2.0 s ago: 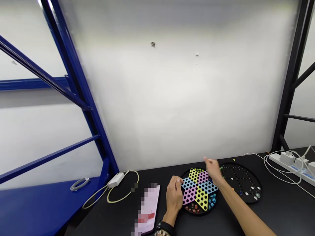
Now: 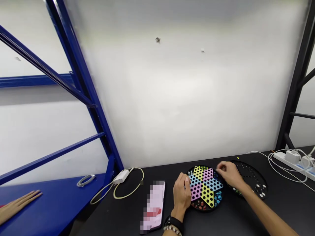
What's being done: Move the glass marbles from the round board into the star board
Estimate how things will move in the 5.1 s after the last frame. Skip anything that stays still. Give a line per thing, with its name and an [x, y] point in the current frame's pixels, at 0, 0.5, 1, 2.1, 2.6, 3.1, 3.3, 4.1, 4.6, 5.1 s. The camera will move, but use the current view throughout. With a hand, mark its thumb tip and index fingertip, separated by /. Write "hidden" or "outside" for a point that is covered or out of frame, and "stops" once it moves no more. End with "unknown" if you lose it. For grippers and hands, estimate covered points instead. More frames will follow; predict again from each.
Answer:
handful of green glass marbles: [228, 177] [228, 177] [228, 177] [228, 177] [228, 177] [228, 177] [228, 177] [228, 177] [228, 177] [223, 168]
right hand: [218, 170]/[218, 172] [193, 169]/[191, 171] [223, 163]/[224, 164] [241, 155]/[240, 155] [231, 165]/[229, 164] [244, 185]/[241, 182] [248, 189]/[244, 188] [229, 178]/[227, 177] [226, 169]/[222, 166] [222, 169]/[221, 165]

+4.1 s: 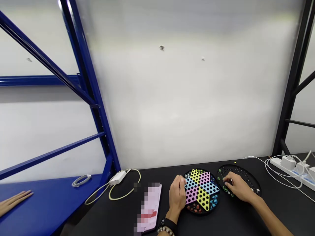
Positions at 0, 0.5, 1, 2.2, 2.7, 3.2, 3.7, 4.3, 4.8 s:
handful of green glass marbles: [223, 183] [223, 183] [220, 172] [227, 175] [228, 171] hidden hidden hidden hidden
right hand: [225, 182]/[223, 181] [223, 173]/[219, 170] [219, 173]/[218, 169] [223, 176]/[227, 177] [225, 168]/[228, 174] [216, 180]/[218, 186] [218, 172]/[224, 185] [226, 188]/[234, 194] [233, 200]/[233, 199]

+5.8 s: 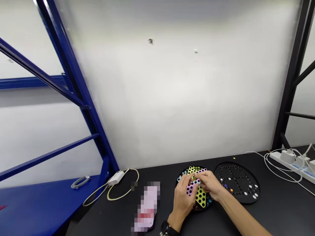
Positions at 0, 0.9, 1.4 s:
handful of green glass marbles: [195, 177] [201, 181] hidden
left hand: [194, 183]/[195, 174] [189, 185]/[192, 180] [192, 185]/[195, 183]

